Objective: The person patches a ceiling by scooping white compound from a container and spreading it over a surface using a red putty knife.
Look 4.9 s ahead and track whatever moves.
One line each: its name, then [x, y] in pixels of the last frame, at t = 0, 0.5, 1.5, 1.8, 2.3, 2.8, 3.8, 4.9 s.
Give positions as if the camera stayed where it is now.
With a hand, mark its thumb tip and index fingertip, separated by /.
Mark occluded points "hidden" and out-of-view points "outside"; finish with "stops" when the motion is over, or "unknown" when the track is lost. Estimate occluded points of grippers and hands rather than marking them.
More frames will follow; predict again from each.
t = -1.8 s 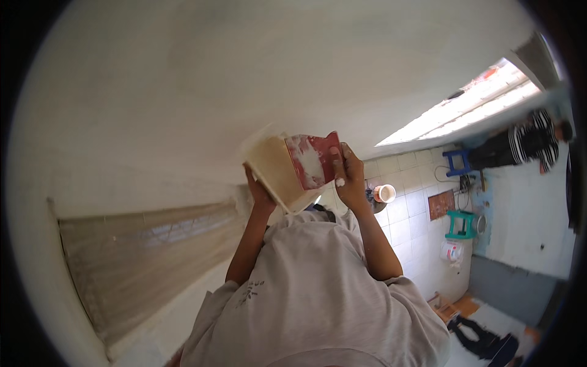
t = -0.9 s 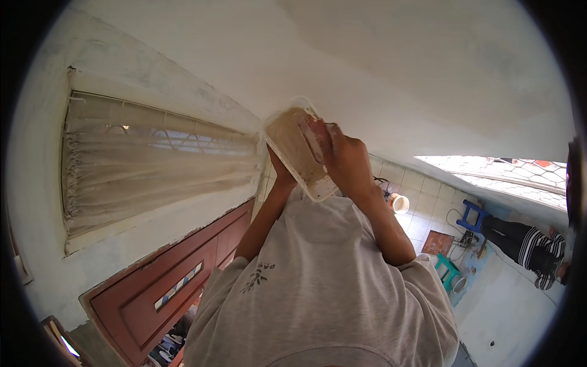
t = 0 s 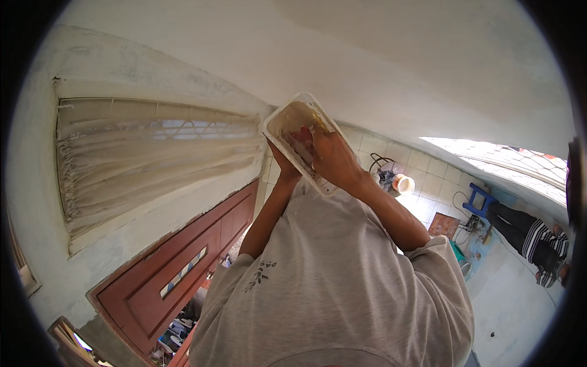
rectangular plastic compound container: [302, 139] [294, 144] [296, 142] [295, 146] [294, 137] [301, 124] [279, 139] [280, 141]
red putty knife: [302, 141] [317, 132] [301, 141] [307, 146] [344, 125] [356, 99] hidden hidden
left hand: [270, 137]/[289, 125] [290, 139]/[289, 121] [279, 140]/[293, 124] [266, 140]/[286, 123] [267, 133]/[288, 115] [268, 113]/[291, 99] [252, 139]/[271, 115] [247, 138]/[271, 121]
right hand: [314, 150]/[314, 137] [325, 135]/[330, 122] [316, 147]/[312, 129] [316, 146]/[315, 131] [360, 121]/[354, 113] [386, 112]/[376, 93] unknown

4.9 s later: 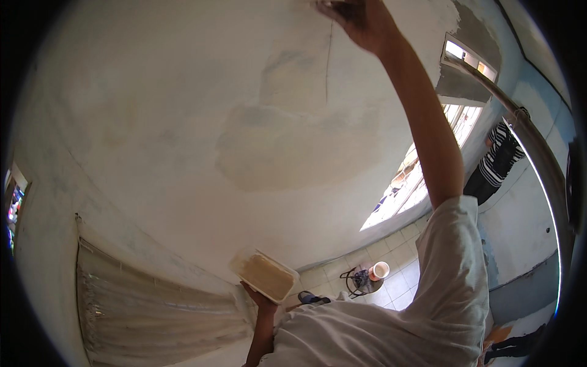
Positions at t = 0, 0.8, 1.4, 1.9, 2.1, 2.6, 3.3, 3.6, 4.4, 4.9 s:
rectangular plastic compound container: [266, 275] [264, 280] [264, 273] [260, 272] [258, 273] [262, 273] [254, 281] [252, 280] [257, 279] [250, 284]
red putty knife: [330, 6] [319, 81] [347, 85] [220, 96] [209, 103] [347, 87] [353, 114] [278, 116] [318, 128] [258, 158]
left hand: [243, 282]/[253, 266] [241, 284]/[252, 269] [237, 279]/[250, 263] [235, 278]/[249, 262] [233, 279]/[247, 263] [237, 279]/[251, 265] [231, 287]/[244, 271] [230, 289]/[239, 273] [233, 286]/[245, 271] [230, 294]/[239, 278]
right hand: outside [316, 81]/[329, 74] [350, 86]/[344, 85] [225, 112]/[224, 87] [229, 121]/[223, 97] [346, 96]/[352, 84] [347, 126]/[350, 112] [274, 135]/[285, 114] [314, 145]/[321, 126] [262, 174]/[256, 158]

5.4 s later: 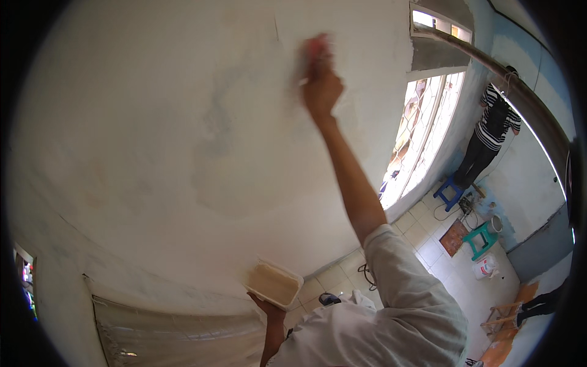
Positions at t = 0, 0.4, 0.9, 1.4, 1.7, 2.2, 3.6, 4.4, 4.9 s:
rectangular plastic compound container: [273, 284] [273, 286] [272, 287] [270, 288] [268, 289] [265, 296] [264, 303] [278, 310] [284, 316]
red putty knife: [316, 54] [191, 146] [318, 76] [318, 80] [310, 39] [198, 148] [257, 289] [269, 304] [277, 303]
left hand: [247, 294]/[260, 276] [249, 297]/[260, 279] [248, 299]/[259, 281] [247, 299]/[259, 282] [245, 302]/[255, 283] [244, 310]/[252, 291] [239, 313]/[245, 293] [256, 328]/[260, 308] [264, 331]/[266, 313]
right hand: [313, 75]/[321, 49] [219, 161]/[202, 139] [314, 101]/[321, 76] [318, 102]/[314, 82] [302, 55]/[315, 33] [215, 157]/[196, 143] [267, 289]/[263, 285] [281, 301]/[272, 295] [284, 297]/[274, 293]

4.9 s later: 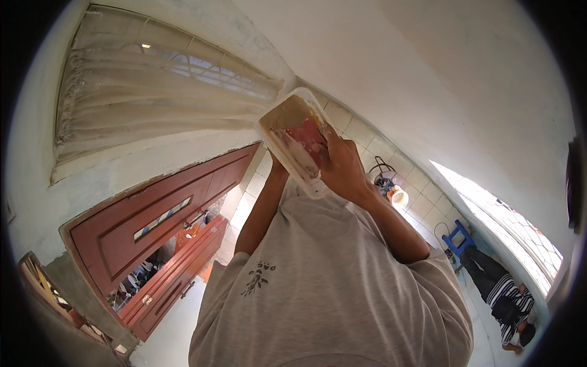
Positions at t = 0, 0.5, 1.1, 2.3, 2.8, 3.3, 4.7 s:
rectangular plastic compound container: [295, 139] [309, 135] [297, 121] [314, 53] [313, 62] [310, 68] [307, 74]
red putty knife: [305, 142] [321, 149] [341, 107] hidden hidden [453, 1] hidden
left hand: [262, 132]/[285, 117] [272, 124]/[303, 111] [267, 111]/[293, 92] [263, 51]/[298, 36] [263, 55]/[303, 45] [260, 56]/[299, 46] [262, 69]/[294, 58]
right hand: [320, 148]/[318, 130] [339, 147]/[339, 133] [369, 121]/[362, 104] unknown

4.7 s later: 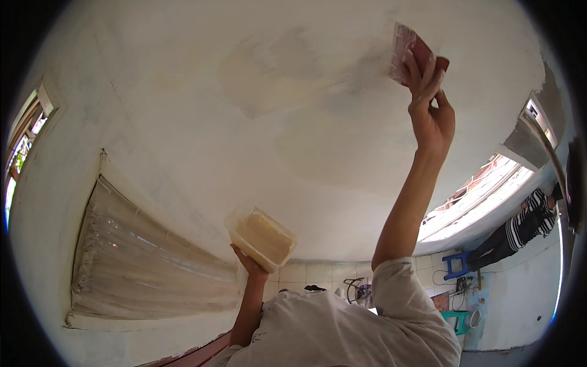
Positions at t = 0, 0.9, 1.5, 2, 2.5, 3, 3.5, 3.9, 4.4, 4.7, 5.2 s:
rectangular plastic compound container: [262, 239] [290, 246] [289, 255] [277, 244] [260, 239] [268, 231] [258, 238] [261, 234] [258, 237] [288, 227] [282, 229]
red putty knife: [415, 58] [318, 238] [323, 232] [308, 205] [231, 96] [388, 68] [289, 57] [386, 82] [298, 87] [440, 81] [262, 78]
left hand: [232, 246]/[249, 231] [256, 253]/[274, 238] [258, 266]/[278, 248] [245, 254]/[265, 237] [229, 250]/[248, 233] [235, 232]/[257, 220] [226, 245]/[246, 230] [230, 239]/[251, 225] [230, 243]/[248, 228] [255, 225]/[277, 215] [249, 234]/[271, 220]
right hand: [431, 88]/[420, 60] [335, 241]/[326, 228] [335, 241]/[331, 238] [315, 206]/[312, 192] [243, 101]/[239, 91] [379, 65]/[392, 73] [292, 56]/[302, 43] [381, 79]/[390, 79] [305, 91]/[300, 72] [436, 78]/[450, 89] [268, 73]/[285, 62]

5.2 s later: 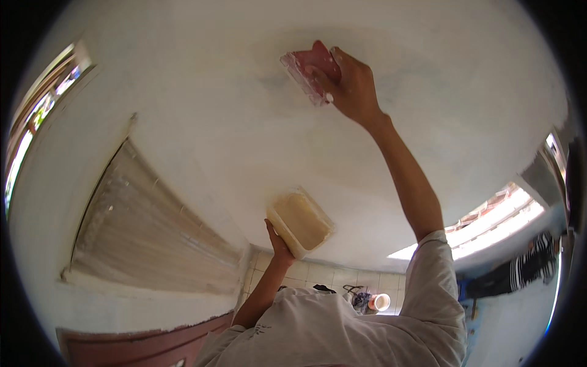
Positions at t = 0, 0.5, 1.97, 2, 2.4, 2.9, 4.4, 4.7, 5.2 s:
rectangular plastic compound container: [299, 221] [282, 220] [298, 223] [296, 224] [279, 235] [298, 228] [289, 221] [272, 230] [285, 229]
red putty knife: [310, 71] [285, 10] [468, 100] [472, 109] [302, 119] [450, 113] [466, 89] [259, 105] [409, 56]
left hand: [265, 220]/[289, 211] [249, 228]/[272, 213] [267, 220]/[290, 212] [266, 221]/[289, 213] [252, 236]/[271, 225] [269, 224]/[289, 216] [257, 220]/[280, 211] [240, 237]/[261, 224] [253, 229]/[274, 219]
right hand: [316, 68]/[333, 60] [288, 6]/outside [476, 102]/[480, 109] [477, 110]/[480, 116] [307, 122]/[318, 124] [448, 112]/[455, 119] [461, 82]/[470, 88] [268, 107]/[268, 93] [407, 55]/[419, 54]

